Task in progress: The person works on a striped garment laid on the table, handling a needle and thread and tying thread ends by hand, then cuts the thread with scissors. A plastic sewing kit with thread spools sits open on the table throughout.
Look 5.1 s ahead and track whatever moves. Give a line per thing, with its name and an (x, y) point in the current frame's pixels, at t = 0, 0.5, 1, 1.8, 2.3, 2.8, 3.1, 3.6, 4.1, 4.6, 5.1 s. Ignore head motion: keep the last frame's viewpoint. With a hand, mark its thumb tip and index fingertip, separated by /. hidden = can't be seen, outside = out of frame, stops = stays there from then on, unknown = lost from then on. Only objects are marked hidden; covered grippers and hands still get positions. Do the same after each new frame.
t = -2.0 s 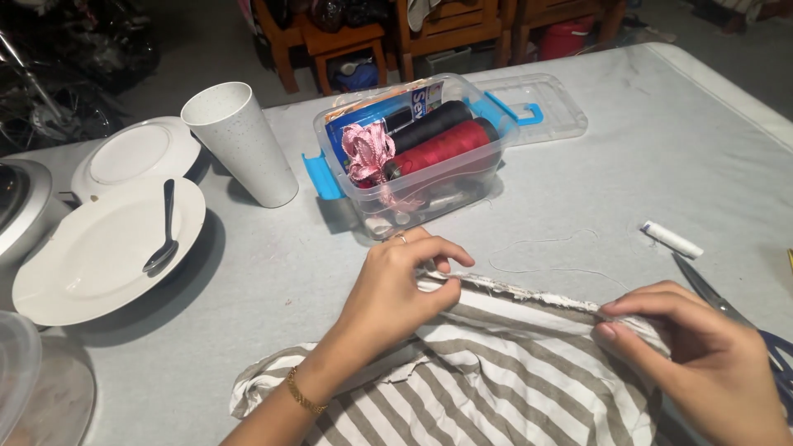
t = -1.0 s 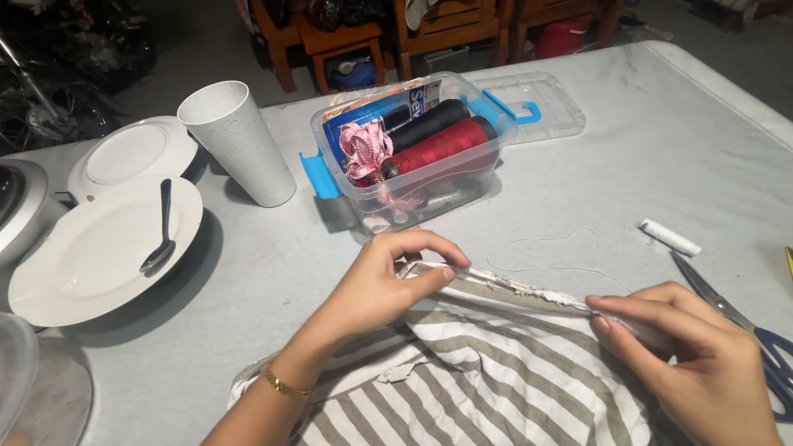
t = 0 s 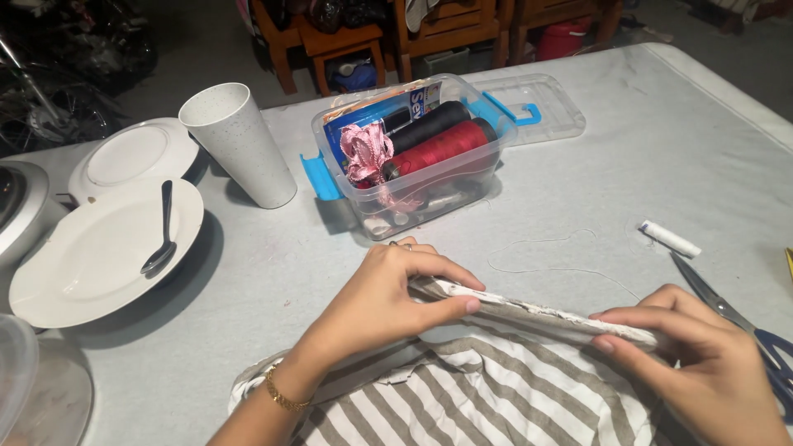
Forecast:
grey and white striped garment: (486, 382) (490, 378) (499, 394) (505, 375) (503, 374) (497, 384) (497, 381) (492, 380) (491, 376) (530, 362) (541, 354)
left hand: (474, 307)/(475, 291) (482, 298)/(475, 289) (554, 398)/(551, 288) (481, 282)/(498, 285) (471, 288)/(492, 270) (469, 315)/(477, 302) (483, 315)/(485, 288) (490, 283)/(484, 279) (514, 281)/(511, 267) (558, 261)/(551, 255) (577, 246)/(565, 242)
right hand: (606, 349)/(609, 323) (606, 349)/(601, 324) (578, 342)/(577, 317) (618, 328)/(614, 309) (610, 327)/(605, 304) (593, 345)/(590, 321) (596, 346)/(593, 325) (591, 344)/(591, 335) (609, 350)/(603, 340) (660, 353)/(658, 346) (750, 374)/(782, 348)

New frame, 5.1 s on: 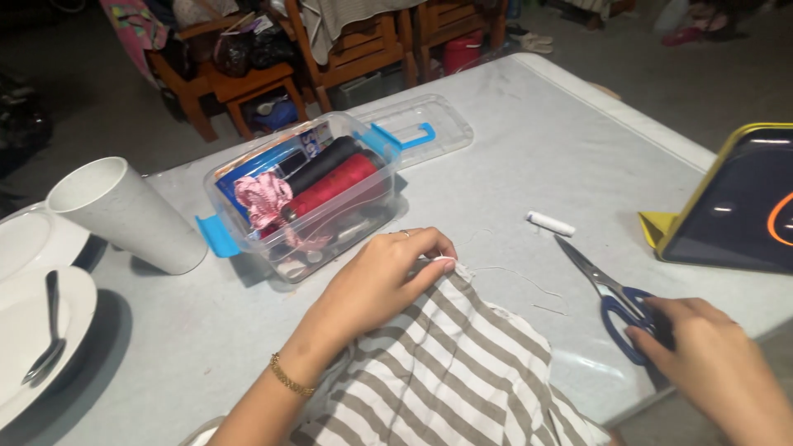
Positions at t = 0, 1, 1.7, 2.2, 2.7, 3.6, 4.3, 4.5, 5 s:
grey and white striped garment: (440, 372) (415, 393) (398, 400) (404, 400) (399, 398) (393, 398) stops
blue-handled scissors: (608, 287) (561, 353) (555, 347) (522, 330) (517, 331) (521, 331) (518, 336) (514, 331) (501, 342)
left hand: (452, 262)/(446, 258) (416, 271)/(407, 265) (393, 280)/(387, 276) (400, 284)/(398, 281) (392, 282)/(391, 280) (384, 284)/(382, 284) (382, 286)/(382, 284) stops
right hand: (635, 333)/(655, 304) (557, 408)/(569, 350) (565, 393)/(558, 353) (522, 375)/(530, 333) (520, 349)/(515, 331) (520, 360)/(528, 339) (522, 380)/(531, 350) (514, 378)/(532, 341) (502, 380)/(521, 341)

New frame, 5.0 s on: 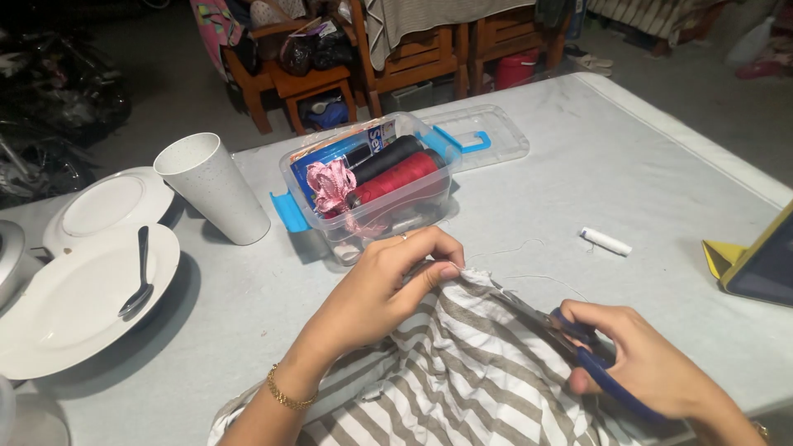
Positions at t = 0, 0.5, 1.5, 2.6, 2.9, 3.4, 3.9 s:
left hand: (458, 270)/(453, 267) (456, 271)/(455, 270) (460, 274)/(459, 273) (465, 284)/(462, 284) stops
right hand: (552, 379)/(571, 347) (554, 376)/(559, 352) (557, 374)/(575, 367) (548, 389)/(561, 351) (548, 388)/(563, 352) (546, 376)/(575, 360) (551, 374)/(574, 360)

